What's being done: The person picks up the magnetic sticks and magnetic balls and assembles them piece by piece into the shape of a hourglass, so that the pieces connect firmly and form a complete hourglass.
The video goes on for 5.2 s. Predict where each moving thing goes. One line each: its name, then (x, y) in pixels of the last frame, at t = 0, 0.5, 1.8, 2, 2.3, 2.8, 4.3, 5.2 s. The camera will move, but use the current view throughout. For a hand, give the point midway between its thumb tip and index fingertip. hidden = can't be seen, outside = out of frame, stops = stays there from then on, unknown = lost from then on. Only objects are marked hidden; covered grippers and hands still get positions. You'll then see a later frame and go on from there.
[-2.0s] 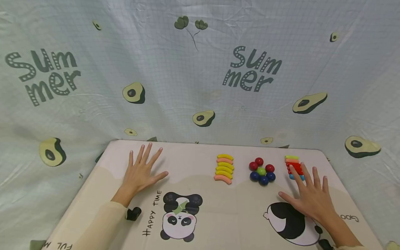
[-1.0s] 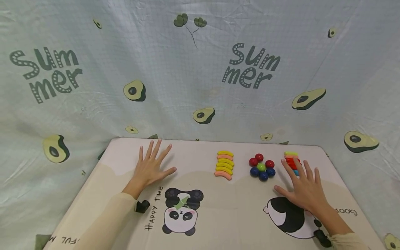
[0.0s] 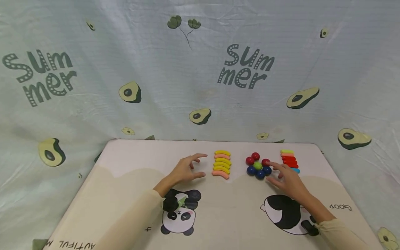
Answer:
pink curved magnetic stick: (221, 174) (221, 174) (216, 179) (217, 179) (216, 180) (211, 181) (213, 187) (212, 188)
blue magnetic ball: (267, 171) (267, 171) (270, 178) (271, 180) (268, 185) (251, 189) (225, 188) (223, 187)
left hand: (203, 165) (212, 171) (214, 179) (215, 179) (215, 180) (209, 182) (212, 187) (211, 189)
right hand: (265, 172) (263, 172) (267, 178) (267, 180) (264, 185) (249, 189) (222, 188) (220, 187)

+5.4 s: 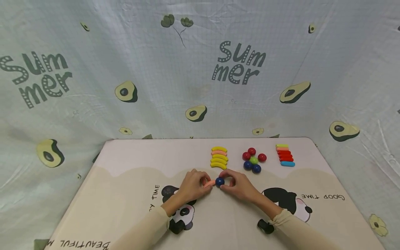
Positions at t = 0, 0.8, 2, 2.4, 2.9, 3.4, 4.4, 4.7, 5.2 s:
pink curved magnetic stick: (209, 183) (208, 184) (209, 184) (205, 184) (198, 184) (198, 183) (199, 185) (198, 190) (200, 190)
blue magnetic ball: (220, 182) (219, 182) (218, 182) (213, 182) (207, 181) (207, 181) (208, 180) stops
yellow curved magnetic stick: (219, 165) (219, 165) (219, 165) (219, 166) (224, 175) (224, 174) (227, 177) (229, 179) (225, 180)
left hand: (209, 184) (208, 184) (216, 182) (212, 182) (205, 181) (205, 180) (206, 180) stops
right hand: (217, 182) (217, 182) (222, 168) (221, 169) (229, 178) (218, 175) (223, 178) (224, 179) (219, 179)

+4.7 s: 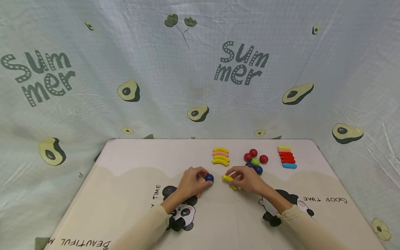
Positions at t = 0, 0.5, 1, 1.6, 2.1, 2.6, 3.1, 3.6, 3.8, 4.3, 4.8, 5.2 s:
pink curved magnetic stick: (199, 190) (200, 191) (201, 191) (203, 194) (203, 195) stops
blue magnetic ball: (209, 178) (210, 178) (211, 178) (210, 179) (209, 180) (209, 181) (208, 181) (208, 181) (208, 181) (211, 180) (207, 183) (204, 185)
yellow curved magnetic stick: (230, 180) (226, 181) (224, 181) (222, 179) (222, 180) (222, 180) (222, 180) (221, 180) (221, 180) (221, 180) (221, 178) (213, 175)
left hand: (208, 179) (209, 178) (209, 179) (210, 179) (209, 181) (208, 182) (208, 182) (208, 182) (209, 181) (219, 180) (220, 180) (213, 175)
right hand: (225, 179) (220, 180) (218, 180) (218, 179) (219, 179) (227, 177) (249, 171) (253, 171) (254, 171) (255, 173) (256, 175) (258, 175)

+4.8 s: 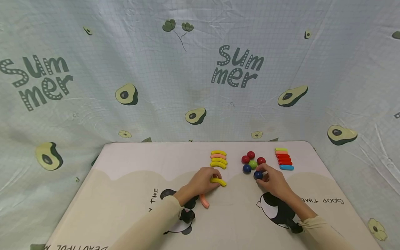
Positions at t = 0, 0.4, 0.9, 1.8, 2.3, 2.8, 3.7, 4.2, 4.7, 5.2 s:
blue magnetic ball: (205, 185) (202, 187) (199, 190) (199, 191) (199, 191) (199, 191) (196, 193) stops
yellow curved magnetic stick: (219, 181) (211, 177) (208, 177) (206, 178) (206, 177) (206, 178) (202, 180) stops
blue magnetic ball: (258, 176) (259, 177) (253, 180) (231, 180) (219, 178) (217, 178) (213, 179) (211, 178) (209, 178) (208, 178)
left hand: (218, 182) (211, 178) (209, 178) (207, 178) (206, 178) (206, 178) (202, 180) (204, 179) (208, 178) (208, 178)
right hand: (254, 176) (256, 177) (251, 181) (227, 180) (216, 178) (214, 178) (213, 176) (222, 171) (221, 168) (219, 166)

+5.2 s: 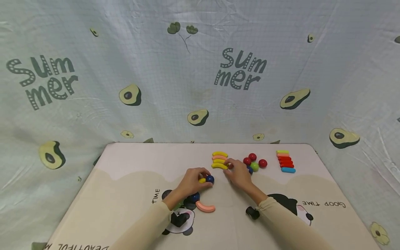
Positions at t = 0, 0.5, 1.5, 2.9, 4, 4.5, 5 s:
pink curved magnetic stick: (205, 208) (203, 206) (203, 204) (207, 205) (209, 204) stops
yellow curved magnetic stick: (219, 165) (221, 170) (233, 179) (228, 179) (219, 176) stops
right hand: (221, 168) (224, 172) (229, 181) (223, 178) (215, 176) (215, 177) (227, 177)

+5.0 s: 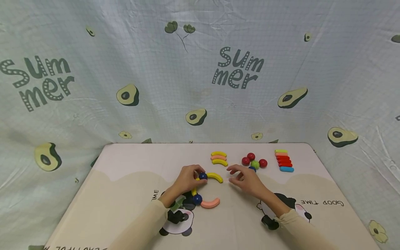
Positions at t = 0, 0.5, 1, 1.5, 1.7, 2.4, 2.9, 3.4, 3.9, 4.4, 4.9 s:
yellow curved magnetic stick: (194, 186) (194, 189) (193, 190) (193, 191) (193, 192) stops
yellow curved magnetic stick: (216, 176) (214, 174) (213, 175) (213, 176) (212, 176) (210, 174) (207, 173) stops
blue magnetic ball: (252, 169) (252, 169) (252, 170) (253, 172) (253, 173) (253, 173) (254, 174) (247, 177) (233, 176) (220, 178) (217, 178)
right hand: (226, 176) (249, 172) (248, 171) (248, 172) (248, 173) (249, 173) (250, 173) (243, 177) (229, 178) (217, 178) (214, 177)

